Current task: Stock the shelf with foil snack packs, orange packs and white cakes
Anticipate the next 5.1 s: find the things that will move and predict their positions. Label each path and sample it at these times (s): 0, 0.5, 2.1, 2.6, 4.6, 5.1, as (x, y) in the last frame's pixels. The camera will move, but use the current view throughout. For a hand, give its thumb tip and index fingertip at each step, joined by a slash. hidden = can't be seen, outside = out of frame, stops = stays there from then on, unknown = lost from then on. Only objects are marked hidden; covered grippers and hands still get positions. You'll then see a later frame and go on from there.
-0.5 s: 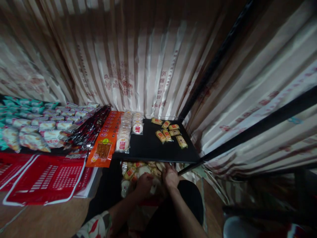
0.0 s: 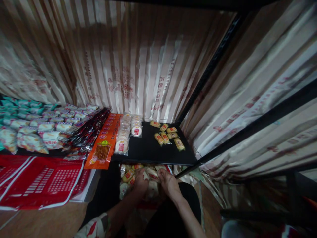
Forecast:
wrapped round white cake: (151, 175) (146, 170) (137, 136) stops
wrapped round white cake: hidden hidden hidden hidden (144, 176) (142, 167)
right hand: (160, 173)/(158, 176) (152, 162)/(152, 160) (141, 135)/(142, 134) (141, 134)/(142, 132) (160, 175)/(159, 177) (151, 165)/(151, 163)

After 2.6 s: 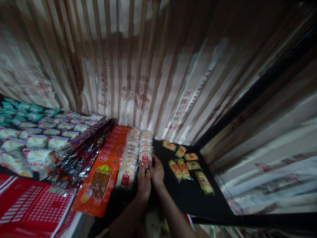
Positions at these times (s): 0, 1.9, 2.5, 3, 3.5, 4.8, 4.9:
wrapped round white cake: hidden (153, 232) (153, 222) (154, 195) (147, 172) (145, 162) (144, 163)
left hand: (147, 171)/(146, 164) outside/(153, 222) (151, 225)/(152, 225) (150, 214)/(148, 212) (147, 195)/(148, 179) (147, 188)/(149, 174) (146, 189)/(149, 176)
right hand: (150, 161)/(152, 156) outside (168, 230)/(166, 219) (159, 199)/(160, 193) (152, 170)/(152, 168) (150, 166)/(154, 159) (152, 168)/(155, 162)

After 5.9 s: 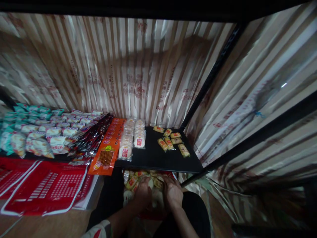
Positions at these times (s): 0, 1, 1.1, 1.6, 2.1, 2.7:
wrapped round white cake: hidden (145, 170) (145, 167) (142, 152) (139, 145) (139, 143)
left hand: (149, 190)/(152, 180) (143, 170)/(143, 171) (143, 168)/(143, 170) (142, 168)/(141, 159) (143, 161)/(142, 153) (142, 160)/(142, 151)

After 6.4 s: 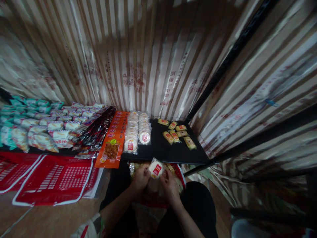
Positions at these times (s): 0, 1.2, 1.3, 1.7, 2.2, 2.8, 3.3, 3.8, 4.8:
wrapped round white cake: (156, 169) (148, 145) (147, 144) (145, 141) stops
wrapped round white cake: hidden hidden hidden hidden hidden hidden hidden (150, 174) (148, 154)
left hand: (151, 172)/(152, 169) (147, 160)/(150, 152) (146, 159)/(150, 150) (145, 159)/(148, 151) (146, 157)/(147, 149) (149, 167)/(152, 165) (147, 185)/(148, 176) (144, 169)/(146, 168) (140, 158)/(140, 152)
right hand: (162, 175)/(161, 166) (152, 148)/(152, 145) (151, 146)/(151, 143) (150, 144)/(150, 141) (150, 143)/(150, 139) (159, 161)/(156, 157) (154, 190)/(150, 183) (152, 179)/(150, 173) (151, 153)/(151, 152)

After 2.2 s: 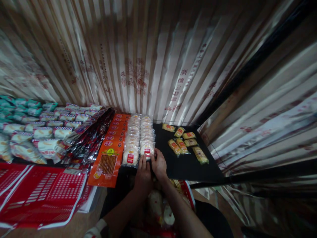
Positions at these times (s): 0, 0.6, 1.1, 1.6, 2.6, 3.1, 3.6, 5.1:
wrapped round white cake: hidden hidden hidden (152, 194) (151, 169) (147, 157) (147, 156) (146, 154)
left hand: (148, 172)/(149, 162) (151, 188)/(155, 184) (148, 207)/(149, 194) (146, 189)/(147, 187) (141, 175)/(141, 167) (145, 178)/(148, 166) (147, 177)/(146, 164) (167, 218)/(167, 216)
right hand: (153, 154)/(153, 149) (163, 180)/(161, 173) (156, 212)/(152, 203) (155, 203)/(153, 194) (154, 171)/(154, 168) (151, 159)/(152, 155) (151, 157)/(153, 150) (165, 213)/(162, 204)

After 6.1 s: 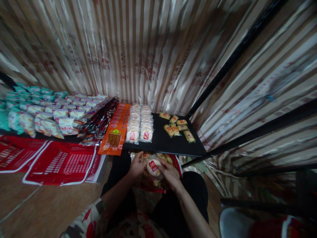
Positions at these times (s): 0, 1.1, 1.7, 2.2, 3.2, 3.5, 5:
wrapped round white cake: (154, 166) (148, 141) (147, 139) (148, 138) (147, 133) stops
left hand: (150, 162)/(148, 155) (141, 153)/(141, 145) (144, 151)/(146, 143) (146, 153)/(147, 143) (152, 145)/(149, 136) (151, 145)/(149, 136) (153, 179)/(158, 180)
right hand: (157, 166)/(153, 160) (153, 140)/(153, 139) (151, 140)/(153, 135) (152, 129)/(155, 124) (146, 111)/(144, 111) (157, 109)/(155, 108) unknown

